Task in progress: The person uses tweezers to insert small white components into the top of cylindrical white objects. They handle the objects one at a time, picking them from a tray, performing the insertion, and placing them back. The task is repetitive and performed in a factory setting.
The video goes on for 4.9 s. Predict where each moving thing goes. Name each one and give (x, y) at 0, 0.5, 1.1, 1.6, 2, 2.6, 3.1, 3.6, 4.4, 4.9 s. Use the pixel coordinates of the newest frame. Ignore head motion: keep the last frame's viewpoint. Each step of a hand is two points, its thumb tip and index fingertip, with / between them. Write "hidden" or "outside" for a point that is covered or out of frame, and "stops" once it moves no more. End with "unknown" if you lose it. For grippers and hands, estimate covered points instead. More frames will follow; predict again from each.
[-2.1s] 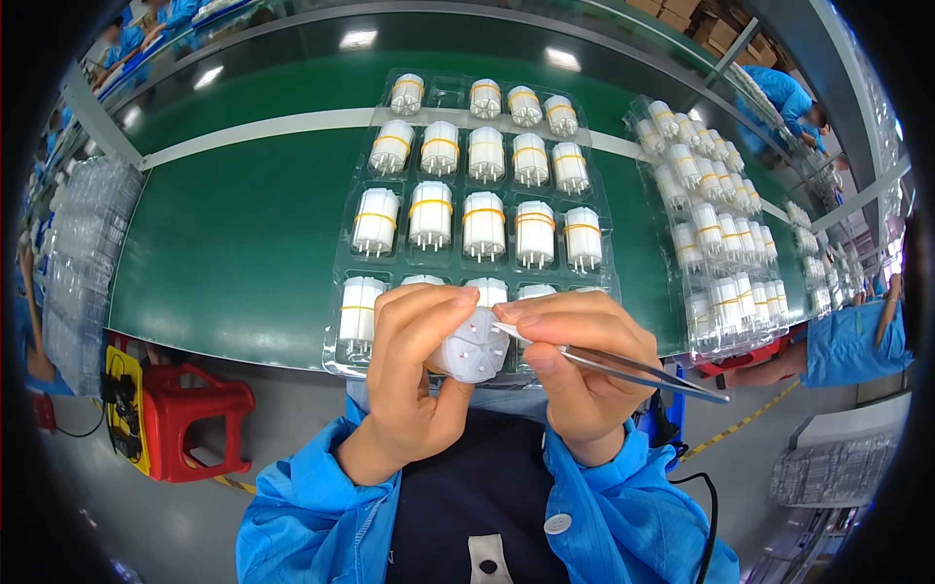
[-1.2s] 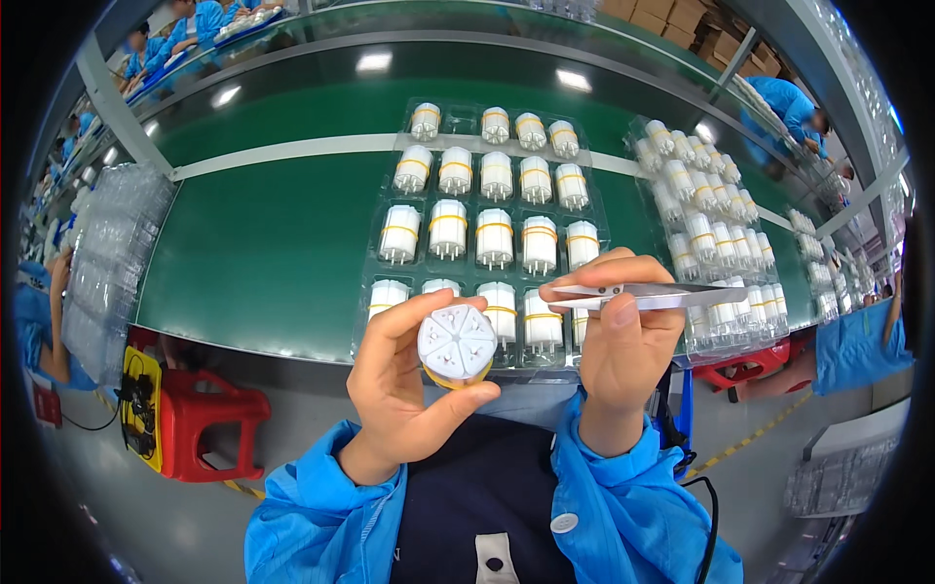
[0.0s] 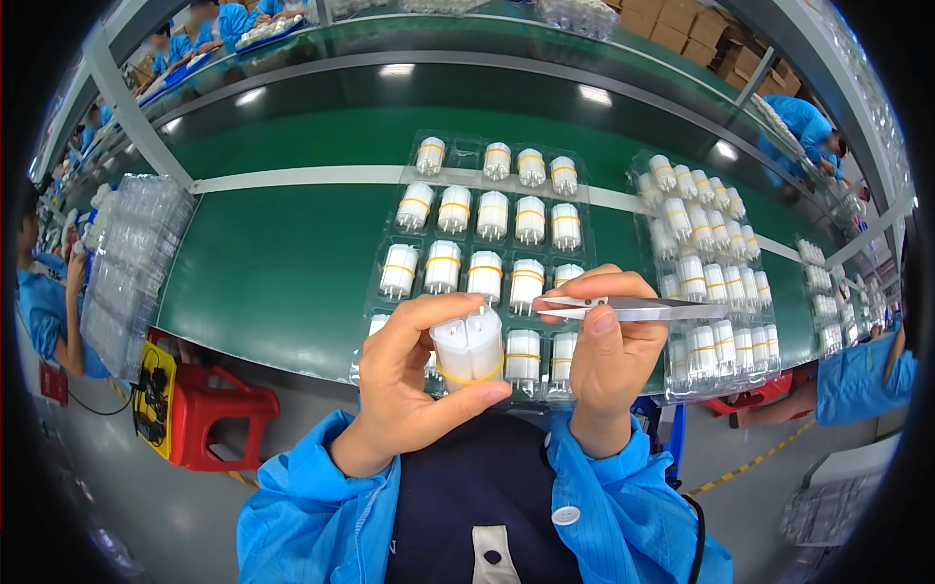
white-tipped metal tweezers: (634, 308) (678, 301) (650, 293) (644, 292) (628, 341) (641, 281) (612, 294) stops
white cylindrical bundle with yellow band: (467, 349) (501, 283) (447, 153) (453, 152) (458, 152) (468, 151) stops
white cylindrical bundle with yellow band: (497, 161) (497, 161) (497, 161) (497, 161) (500, 157) (517, 302) (509, 301) (507, 301) stops
left hand: (499, 390)/(463, 298) (519, 328)/(512, 240) (457, 180)/(449, 133) (489, 166)/(480, 137) (507, 182)/(498, 129) (513, 330)/(530, 246) (504, 324)/(525, 243) (501, 326)/(521, 243) (501, 332)/(518, 243) (493, 336)/(516, 247)
right hand: (584, 312)/(573, 286) (648, 291)/(640, 279) (625, 281)/(618, 278) (619, 281)/(612, 279) (598, 330)/(594, 316) (587, 287)/(592, 255) (539, 298)/(544, 274) (540, 299)/(542, 277) (545, 301)/(544, 279) (538, 303)/(538, 284)

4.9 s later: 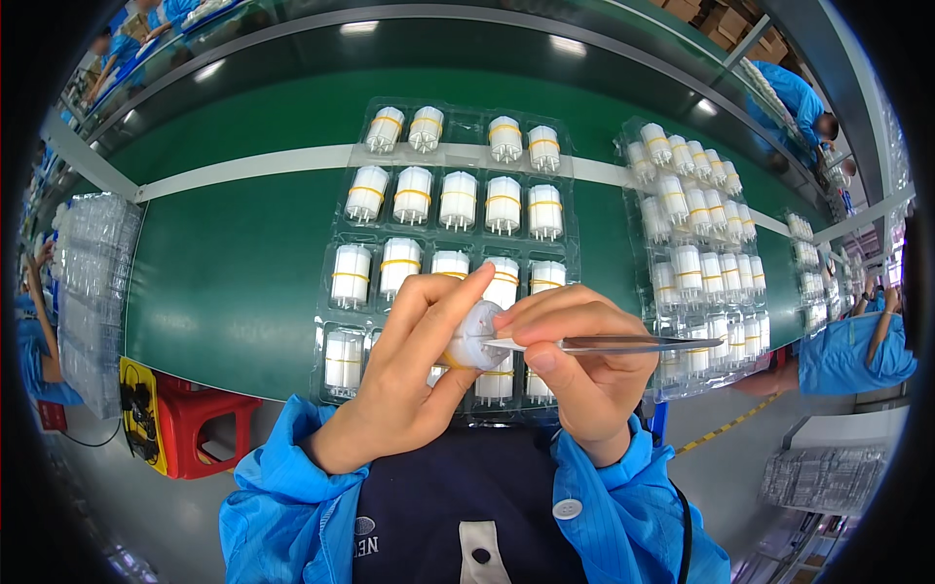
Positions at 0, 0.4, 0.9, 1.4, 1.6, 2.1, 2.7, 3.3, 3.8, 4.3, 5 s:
white-tipped metal tweezers: (603, 345) (601, 363) (604, 360) (596, 360) (600, 387) (602, 358) (598, 352) (596, 337) (596, 340) (588, 363) (588, 345)
white cylindrical bundle with yellow band: (476, 336) (469, 339) (472, 368) (470, 368) (462, 364) (472, 327) (467, 330) (461, 325) (460, 326) (455, 327) (461, 351)
left hand: (466, 364)/(489, 271) (463, 365)/(490, 270) (485, 404)/(503, 301) (482, 404)/(499, 304) (476, 390)/(493, 299) (479, 361)/(474, 281) (473, 363)/(465, 288) (471, 357)/(460, 284) (471, 356)/(463, 284) (463, 358)/(461, 286) (478, 387)/(474, 300)
right hand: (518, 350)/(518, 330) (500, 360)/(496, 341) (511, 373)/(513, 344) (502, 368)/(503, 353) (492, 370)/(489, 353) (510, 353)/(516, 323) (507, 350)/(509, 328) (505, 344)/(507, 321) (504, 343)/(506, 322) (484, 350)/(484, 330) (503, 353)/(504, 331)

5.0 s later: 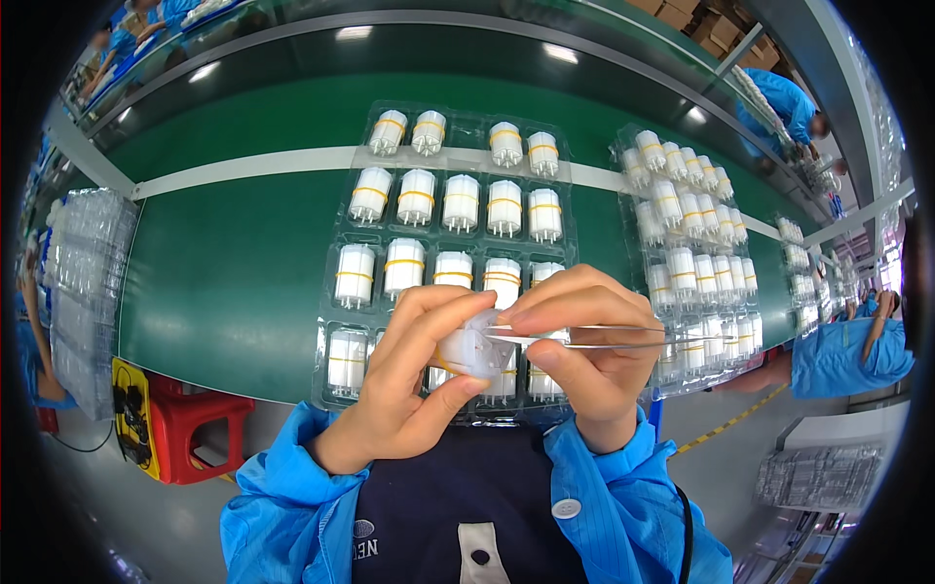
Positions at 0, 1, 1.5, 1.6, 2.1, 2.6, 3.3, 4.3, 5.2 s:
white-tipped metal tweezers: (598, 336) (592, 349) (588, 346) (586, 345) (585, 349) (589, 338) (599, 309) (583, 321) (582, 356)
white cylindrical bundle with yellow band: (472, 346) (453, 327) (466, 331) (465, 332) (465, 331) (464, 334) (450, 331) (460, 352) (452, 349)
left hand: (488, 382)/(484, 296) (483, 361)/(446, 283) (473, 362)/(467, 284) (473, 363)/(466, 285) (469, 359)/(466, 283) (469, 361)/(470, 283) (466, 366)/(460, 285) (472, 388)/(476, 300) (471, 378)/(470, 300)
right hand: (516, 346)/(517, 324) (507, 365)/(506, 325) (499, 348)/(505, 324) (497, 349)/(504, 325) (495, 351)/(500, 333) (493, 354)/(495, 337) (508, 342)/(507, 307) (499, 342)/(496, 323) (488, 346)/(486, 331)

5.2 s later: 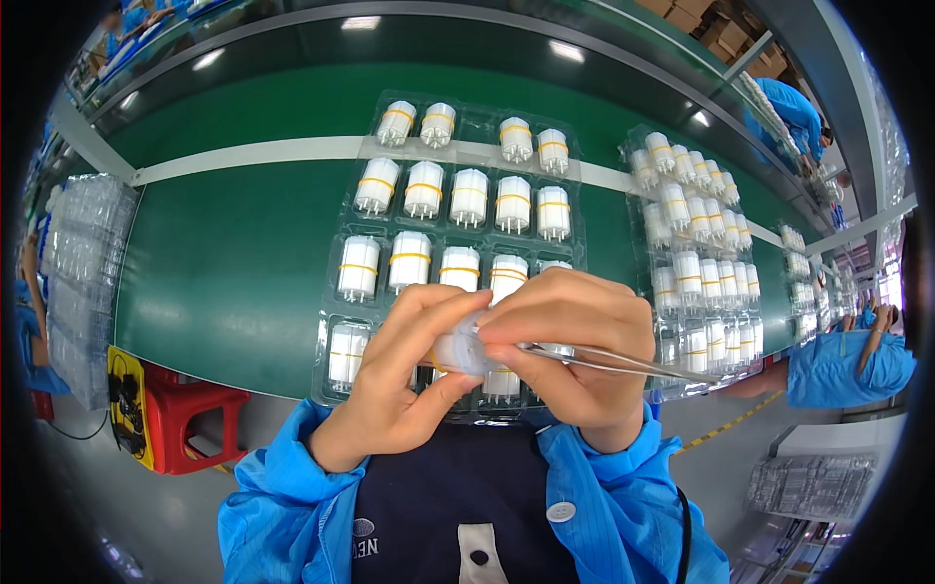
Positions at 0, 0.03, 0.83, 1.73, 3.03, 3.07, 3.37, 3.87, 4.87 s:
white-tipped metal tweezers: (596, 359) (593, 350) (592, 347) (585, 345) (594, 342) (595, 343) (617, 322) (596, 350) (596, 349)
white cylindrical bundle with yellow band: (460, 347) (460, 347) (466, 334) (464, 333) (466, 343) (466, 343) (460, 337) (469, 329) (469, 334)
left hand: (478, 378)/(481, 298) (478, 378)/(480, 298) (476, 358)/(475, 287) (473, 353)/(475, 281) (484, 373)/(478, 293) (483, 372)/(478, 293) (477, 358)/(466, 288) (476, 357)/(478, 288) (467, 351)/(476, 289)
right hand: (500, 346)/(500, 331) (502, 347)/(503, 327) (499, 346)/(500, 324) (502, 349)/(501, 331) (501, 340)/(500, 325) (499, 340)/(497, 325) (521, 341)/(518, 314) (512, 345)/(513, 323) (509, 348)/(511, 327)

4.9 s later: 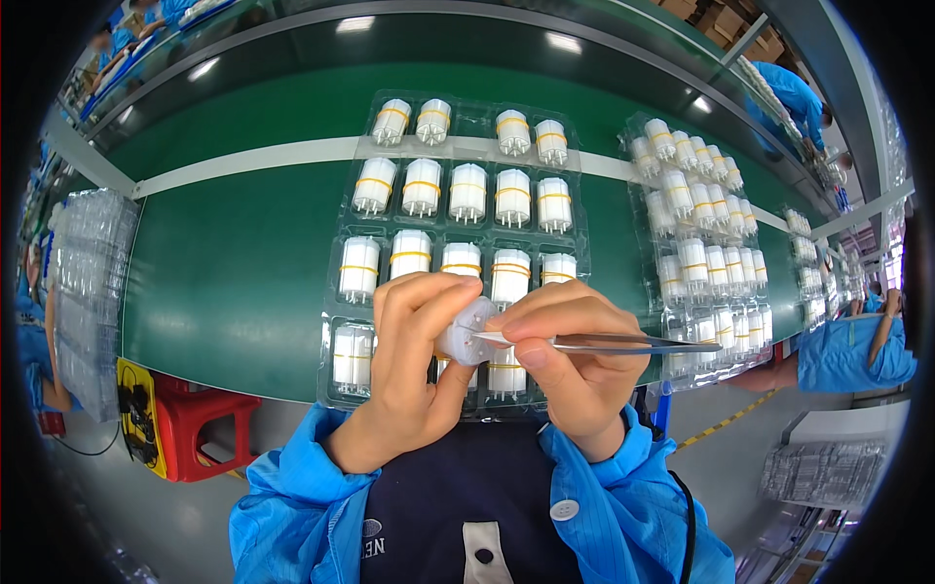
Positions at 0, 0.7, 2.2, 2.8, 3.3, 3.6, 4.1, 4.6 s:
white-tipped metal tweezers: (598, 343) (594, 353) (595, 356) (652, 338) (611, 363) (690, 358) (661, 353) (654, 358)
white cylindrical bundle with yellow band: (469, 331) (472, 333) (466, 341) (453, 329) (533, 296) (525, 318) (544, 329) (547, 329)
left hand: (469, 349)/(474, 286) (472, 354)/(489, 283) (482, 373)/(482, 291) (480, 375)/(447, 262) (547, 349)/(552, 241) (551, 357)/(537, 272) (527, 351)/(551, 277) (523, 355)/(558, 281)
right hand: (508, 344)/(509, 323) (502, 351)/(501, 330) (513, 347)/(512, 317) (602, 331)/(608, 308) (591, 356)/(607, 340) (645, 353)/(651, 320) (592, 344)/(601, 317) (574, 338)/(589, 317)

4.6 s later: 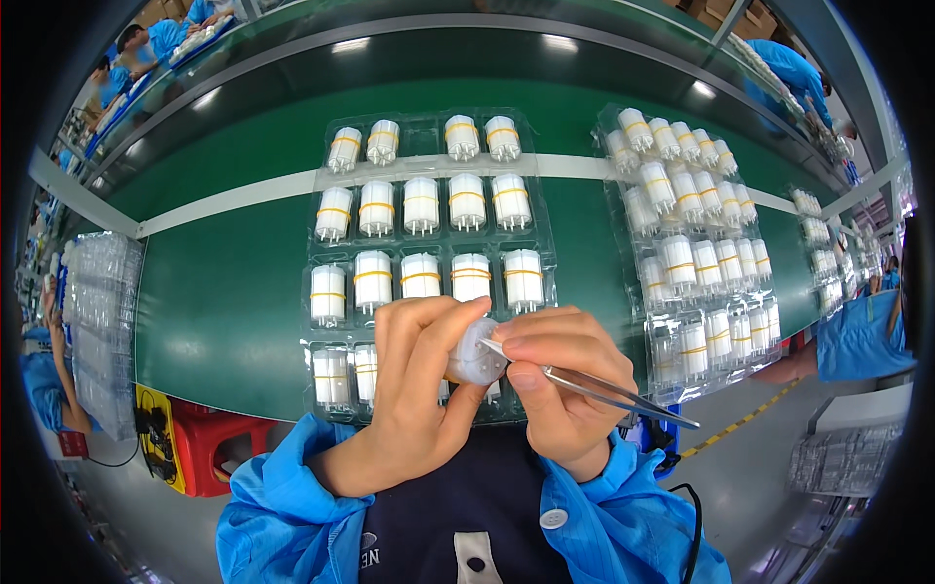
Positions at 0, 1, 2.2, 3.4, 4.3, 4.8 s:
white-tipped metal tweezers: (593, 385) (633, 314) (668, 371) (552, 402) stops
white cylindrical bundle with yellow band: (476, 353) (381, 168) (405, 142) stops
white cylindrical bundle with yellow band: (462, 137) (462, 137) (407, 352) (429, 379) (433, 390) (432, 399)
left hand: (470, 377)/(484, 303) (403, 180)/(395, 146) (437, 390)/(427, 310) (447, 397)/(438, 324) (454, 416)/(451, 334) (460, 430)/(459, 342)
right hand: (498, 364)/(508, 342) (577, 295)/(582, 279) (625, 349)/(623, 330) (459, 405)/(456, 382) stops

